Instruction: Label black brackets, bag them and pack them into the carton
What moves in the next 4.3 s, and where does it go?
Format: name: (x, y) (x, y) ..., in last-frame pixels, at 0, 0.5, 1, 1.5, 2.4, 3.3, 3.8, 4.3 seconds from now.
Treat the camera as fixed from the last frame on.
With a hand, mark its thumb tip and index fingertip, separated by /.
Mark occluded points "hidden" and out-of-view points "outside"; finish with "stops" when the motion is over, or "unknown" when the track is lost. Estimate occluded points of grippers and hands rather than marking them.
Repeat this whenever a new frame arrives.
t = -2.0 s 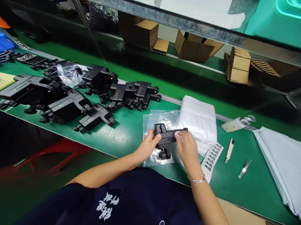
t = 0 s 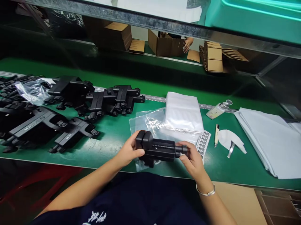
black plastic bracket: (156, 149) (150, 146) (150, 145) (153, 144) (161, 139) (141, 127) (159, 140) (163, 147)
left hand: (145, 150)/(147, 133) (143, 152)/(141, 135) (140, 144)/(139, 130) (143, 137)/(144, 129) (148, 138)/(149, 126) (120, 118)/(131, 121) (147, 137)/(152, 119) (156, 138)/(160, 125)
right hand: (179, 155)/(177, 143) (175, 144)/(172, 148) (177, 148)/(173, 139) (173, 145)/(170, 145) (176, 139)/(172, 146) (151, 157)/(147, 145) (170, 136)/(166, 134) (176, 144)/(168, 138)

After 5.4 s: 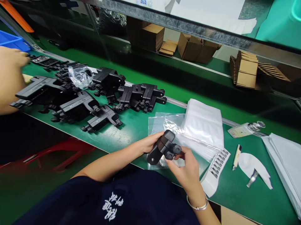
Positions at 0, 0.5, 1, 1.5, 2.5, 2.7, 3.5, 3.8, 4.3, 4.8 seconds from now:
black plastic bracket: (164, 148) (167, 148) (162, 142) (162, 141) (162, 141) (162, 141) (162, 141) (161, 138) (164, 148) (163, 148)
strip of barcode labels: (215, 170) (215, 170) (215, 171) (219, 175) (224, 173) (224, 174) (221, 171) (215, 170) stops
small barcode label: hidden hidden hidden (215, 175) (225, 181) (225, 181) (224, 183) (235, 183) (168, 148) (167, 148)
left hand: (166, 131)/(169, 140) (169, 132)/(172, 138) (164, 137)/(162, 126) (211, 171)/(215, 160) (228, 186)/(224, 178) (227, 184)/(224, 178) (218, 187)/(220, 177) (180, 151)/(186, 146) (160, 143)/(165, 135) unknown
right hand: (169, 158)/(175, 149) (178, 161)/(183, 146) (222, 175)/(221, 175) (222, 180)/(221, 176) (227, 188)/(226, 182) (230, 188)/(228, 183) (230, 193)/(228, 191) (241, 191)/(239, 190) (172, 144)/(172, 149) (171, 145)/(172, 150)

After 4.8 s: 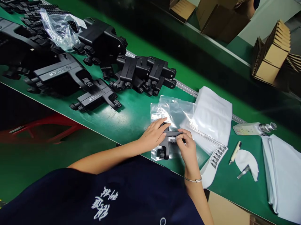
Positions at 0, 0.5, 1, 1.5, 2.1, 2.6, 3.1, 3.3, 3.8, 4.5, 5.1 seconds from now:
right hand: (177, 137)/(177, 142) (177, 137)/(176, 142) (177, 138)/(177, 142) (178, 138)/(177, 142) (179, 137)/(178, 143) (177, 138)/(176, 142) (177, 137)/(176, 142) (178, 138)/(177, 142) (181, 145)/(180, 134) (190, 148)/(189, 136) (246, 171)/(246, 172)

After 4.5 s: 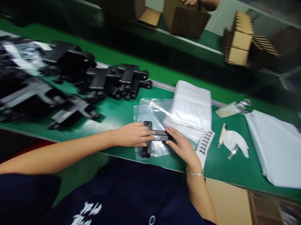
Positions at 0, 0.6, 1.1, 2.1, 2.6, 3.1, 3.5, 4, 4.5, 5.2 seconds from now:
small white wiping cloth: (236, 142) (236, 142) (229, 142) stops
cream utility knife: (222, 134) (222, 134) (238, 132) (194, 157) (186, 149) (186, 149) (185, 146) (223, 154) (224, 141) (224, 141)
left hand: (147, 146)/(154, 139) (147, 138)/(156, 134) (148, 137)/(155, 135) (152, 139)/(158, 132) (152, 139)/(158, 133) (153, 139)/(158, 133) (155, 140)/(158, 135) (156, 136)/(157, 137) (155, 137)/(155, 138) (148, 143)/(152, 133)
right hand: (171, 139)/(169, 128) (234, 149)/(235, 150) (230, 137)/(230, 139) (178, 142)/(177, 146) (169, 137)/(170, 144) (170, 137)/(170, 145) (172, 136)/(171, 143) (209, 137)/(209, 134) (162, 136)/(160, 140) (163, 133)/(163, 137)

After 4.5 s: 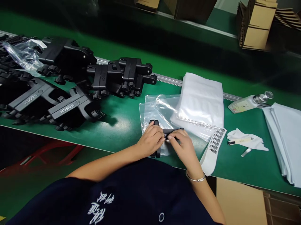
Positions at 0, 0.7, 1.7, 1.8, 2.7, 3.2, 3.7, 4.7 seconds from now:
left hand: (164, 137)/(164, 139) (157, 143)/(160, 132) (157, 144)/(160, 134) (157, 144)/(160, 134) (157, 143)/(159, 133) (155, 146)/(162, 139) (161, 151)/(168, 138) (159, 148)/(164, 140)
right hand: (171, 137)/(169, 140) (172, 133)/(172, 138) (169, 133)/(168, 138) (169, 133)/(168, 138) (168, 133)/(168, 138) (175, 136)/(173, 129) (174, 137)/(171, 128) unknown

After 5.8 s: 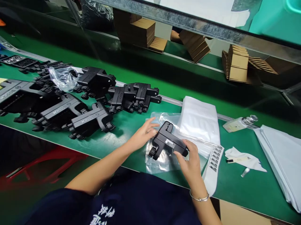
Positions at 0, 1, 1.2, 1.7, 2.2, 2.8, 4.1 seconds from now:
black plastic bracket: (167, 141) (190, 150) (194, 152) (183, 160) (185, 157) (196, 151) hidden
small barcode label: (170, 143) (192, 155) (197, 157) (185, 163) (190, 160) hidden hidden
clear plastic bag: (162, 144) (161, 134) (164, 139) (170, 144) (170, 144) (164, 136) (166, 137)
left hand: (154, 131)/(155, 117) (171, 169)/(178, 155) (165, 182)/(174, 169) (178, 154)/(175, 136) (171, 141)/(173, 132) (174, 179)/(182, 165) (168, 155)/(166, 157)
right hand: (177, 151)/(181, 140) (199, 163)/(207, 157) (203, 167)/(206, 162) (193, 171)/(199, 160) (197, 167)/(204, 154) (208, 157)/(203, 147) unknown

